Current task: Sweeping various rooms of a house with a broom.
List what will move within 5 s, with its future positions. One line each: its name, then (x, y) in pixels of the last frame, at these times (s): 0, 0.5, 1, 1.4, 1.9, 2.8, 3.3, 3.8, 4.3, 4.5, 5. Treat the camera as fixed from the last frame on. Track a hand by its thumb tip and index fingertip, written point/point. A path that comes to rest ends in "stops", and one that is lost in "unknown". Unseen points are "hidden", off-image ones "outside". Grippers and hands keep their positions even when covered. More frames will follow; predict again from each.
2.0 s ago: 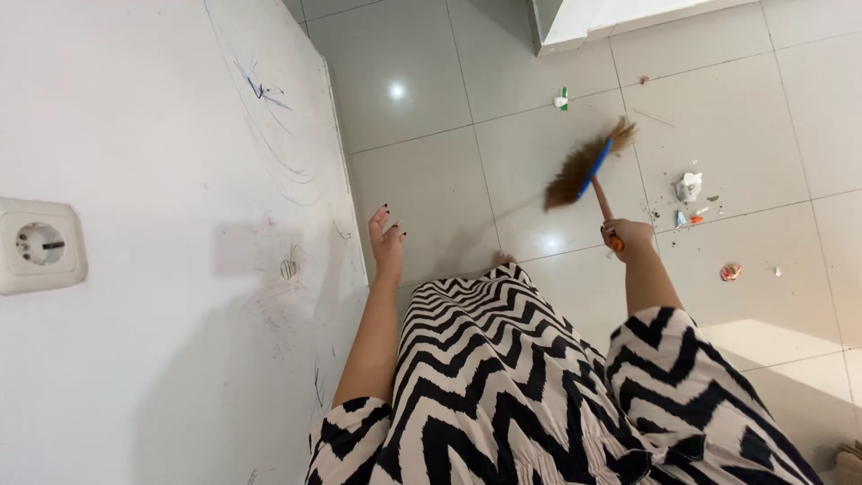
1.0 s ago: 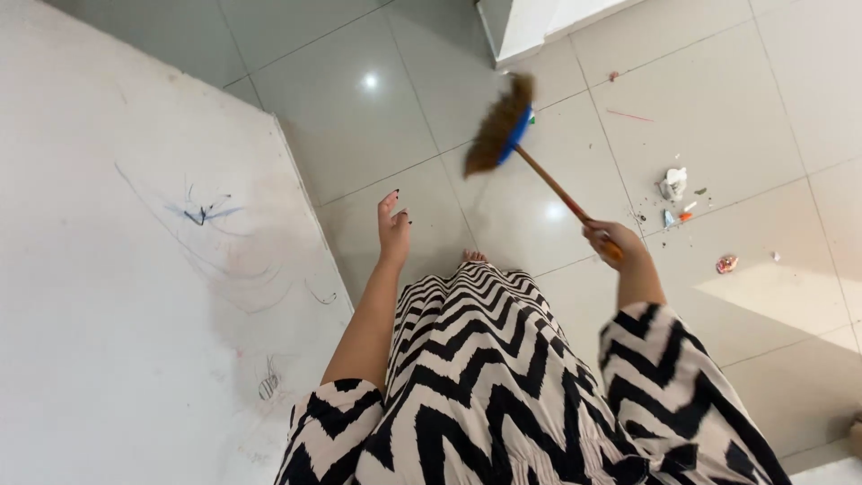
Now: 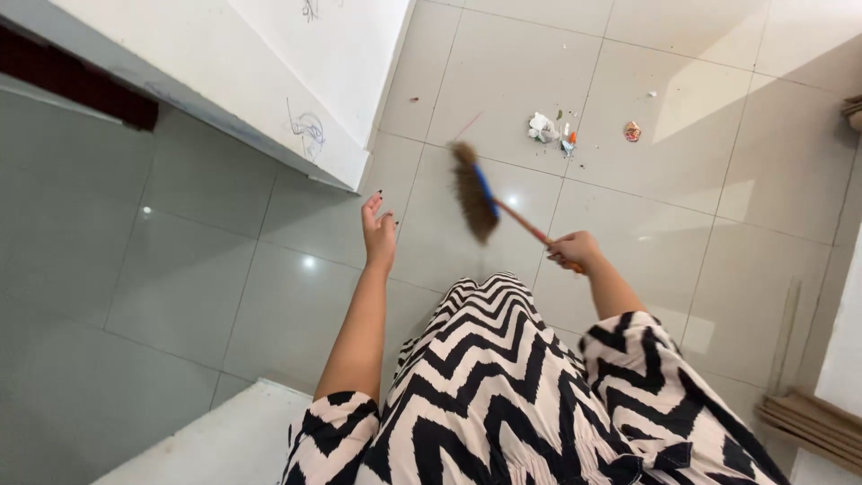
broom with blue head and orange handle: (504, 207) (463, 144) (495, 111) (556, 62) (492, 80) outside outside outside outside outside outside
left hand: (389, 216)/(381, 195) (396, 177)/(384, 162) (420, 151)/(409, 135) (449, 115)/(437, 101) (443, 88)/(432, 71) outside outside outside outside outside outside
right hand: (549, 250)/(549, 249) (518, 208)/(517, 204) (543, 147)/(539, 149) (596, 136)/(598, 133) (539, 125)/(538, 130) (491, 27)/(488, 30) outside outside outside outside outside

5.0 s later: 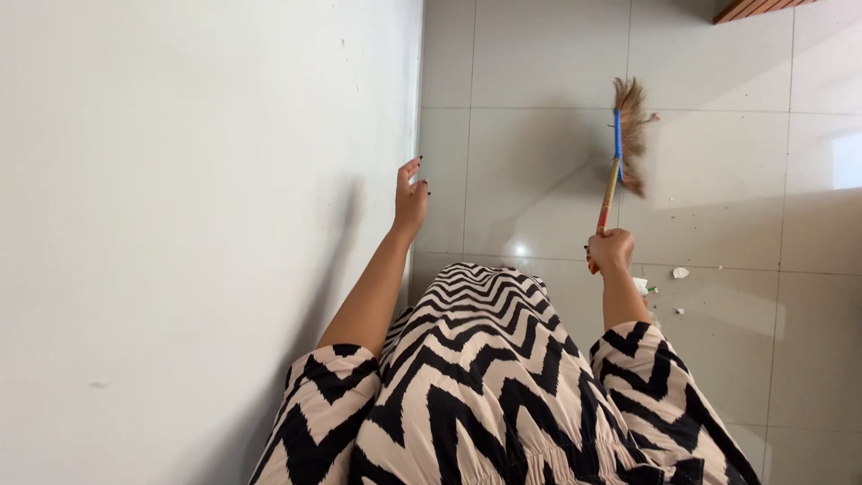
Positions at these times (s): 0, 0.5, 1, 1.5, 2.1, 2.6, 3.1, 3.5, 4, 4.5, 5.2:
broom with blue head and orange handle: (614, 172) (469, 122) (685, 46) (467, 4) outside outside outside outside outside outside outside
left hand: (424, 177)/(416, 155) (442, 106)/(434, 87) (468, 46)/(461, 27) outside outside outside outside outside outside outside outside
right hand: (593, 241)/(594, 241) (519, 169)/(515, 172) (652, 118)/(657, 119) (502, 43)/(499, 49) (605, 23)/(610, 26) outside outside outside outside outside outside

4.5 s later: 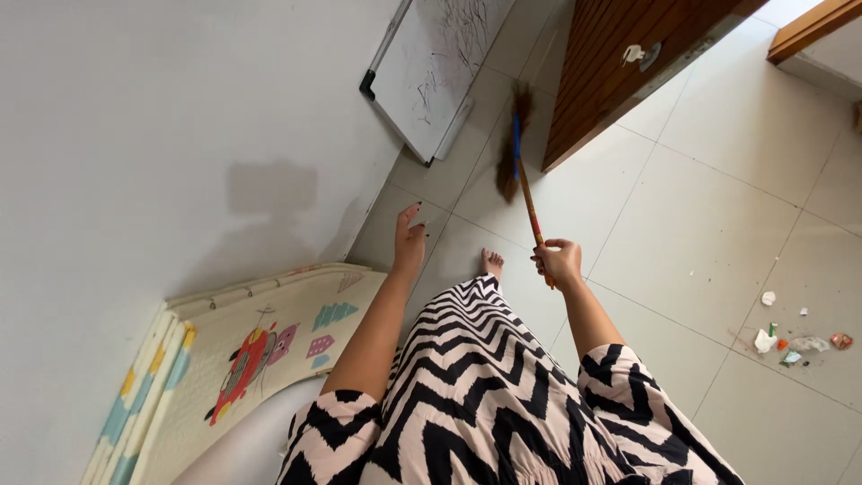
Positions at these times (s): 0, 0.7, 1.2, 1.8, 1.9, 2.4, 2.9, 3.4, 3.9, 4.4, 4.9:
broom with blue head and orange handle: (523, 175) (538, 80) (562, 217) (634, 270) (666, 320) (639, 484) (734, 342) outside (794, 311) outside outside
white and green crumpled scrap: (765, 341) (765, 341) (765, 341) (765, 341) (765, 341) (765, 341) (765, 341) (765, 341) (765, 341) (765, 341) (759, 252)
crumpled grayish white tissue: (811, 344) (811, 344) (811, 344) (811, 344) (811, 344) (811, 344) (811, 344) (811, 344) (811, 344) (811, 344) (804, 283)
left hand: (423, 225)/(418, 206) (439, 179)/(440, 162) (499, 159)/(509, 143) (575, 221)/(596, 214) (589, 233)/(609, 227) (667, 316)/(689, 310) (696, 340)/(719, 326) (774, 345)/(799, 333) (799, 308)/(824, 296) outside outside
right hand: (537, 249)/(543, 246) (554, 136)/(556, 139) (612, 281)/(605, 272) (586, 350)/(592, 345) (599, 399)/(608, 396) (596, 454)/(597, 462) (662, 415)/(658, 411) outside (749, 369)/(742, 370) outside outside/(859, 449)

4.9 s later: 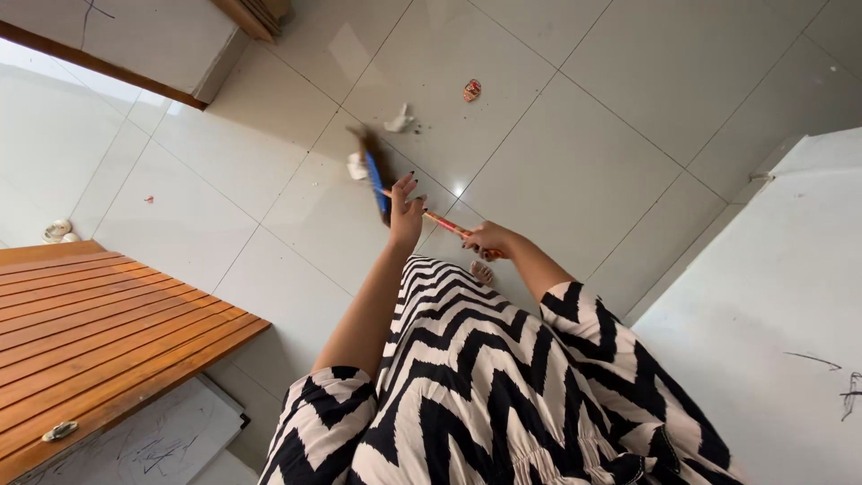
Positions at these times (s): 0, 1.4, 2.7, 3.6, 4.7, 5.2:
broom with blue head and orange handle: (418, 209) (409, 7) outside outside (126, 35) (325, 38)
white and green crumpled scrap: (357, 166) (254, 182) stops
crumpled grayish white tissue: (400, 120) (301, 102) (301, 102) (301, 102) (213, 165) (200, 172)
left hand: (421, 197)/(410, 173) (401, 55)/(387, 32) outside (262, 10)/(242, 15) (258, 46)/(250, 71) (257, 69)/(252, 97)
right hand: (464, 246)/(464, 247) (527, 47)/(519, 52) outside outside outside outside

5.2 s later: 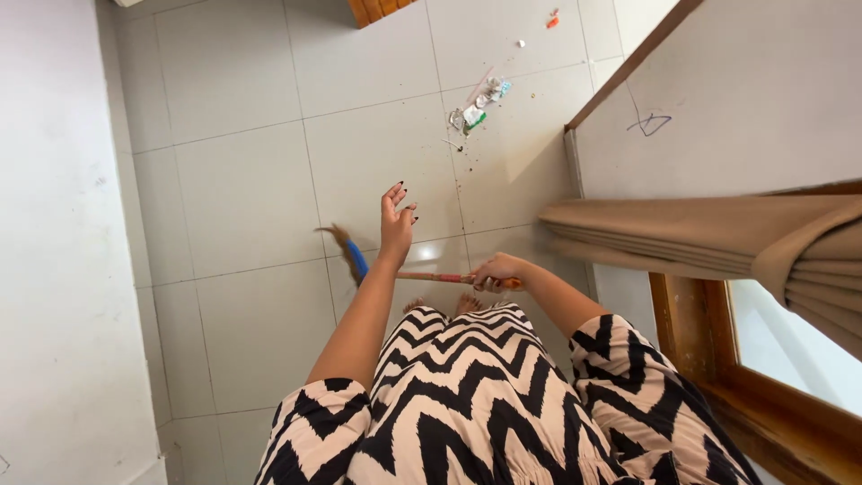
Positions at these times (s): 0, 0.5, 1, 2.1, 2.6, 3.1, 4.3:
broom with blue head and orange handle: (401, 275) (494, 124) (350, 163) (347, 56) outside (439, 32) outside
round red and white wrapper: (477, 164) (477, 164) (477, 164) (477, 164) outside outside outside
crumpled grayish white tissue: (490, 92) (490, 92) (490, 92) (490, 92) (606, 6) (632, 1) (632, 1)
small light blue wrapper: (505, 86) (508, 80) (691, 38) stops
left hand: (407, 208)/(399, 185) (374, 194)/(366, 173) (333, 112)/(326, 91) (288, 87)/(277, 73) (340, 39)/(331, 25) outside outside
right hand: (476, 283)/(470, 283) (528, 204)/(531, 195) (414, 189)/(415, 188) (395, 87)/(396, 91) (549, 22)/(554, 21) (505, 73)/(503, 76) outside

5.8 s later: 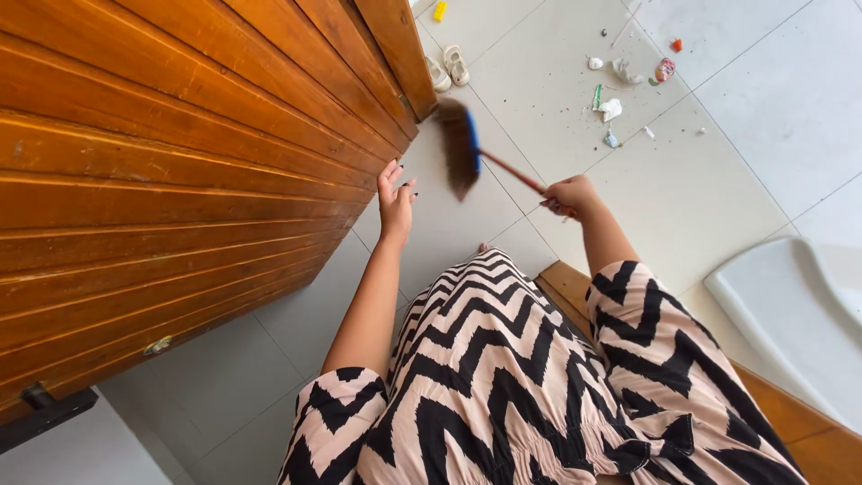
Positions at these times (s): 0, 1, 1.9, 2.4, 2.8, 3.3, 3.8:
broom with blue head and orange handle: (493, 159) outside outside outside outside outside outside
thin pink straw: (480, 196) (480, 196) (480, 196) (480, 196) outside outside outside
left hand: (405, 186)/(395, 162) (436, 28)/(429, 6) outside outside outside outside outside
right hand: (545, 193)/(546, 195) (591, 67)/(594, 66) outside outside outside outside outside

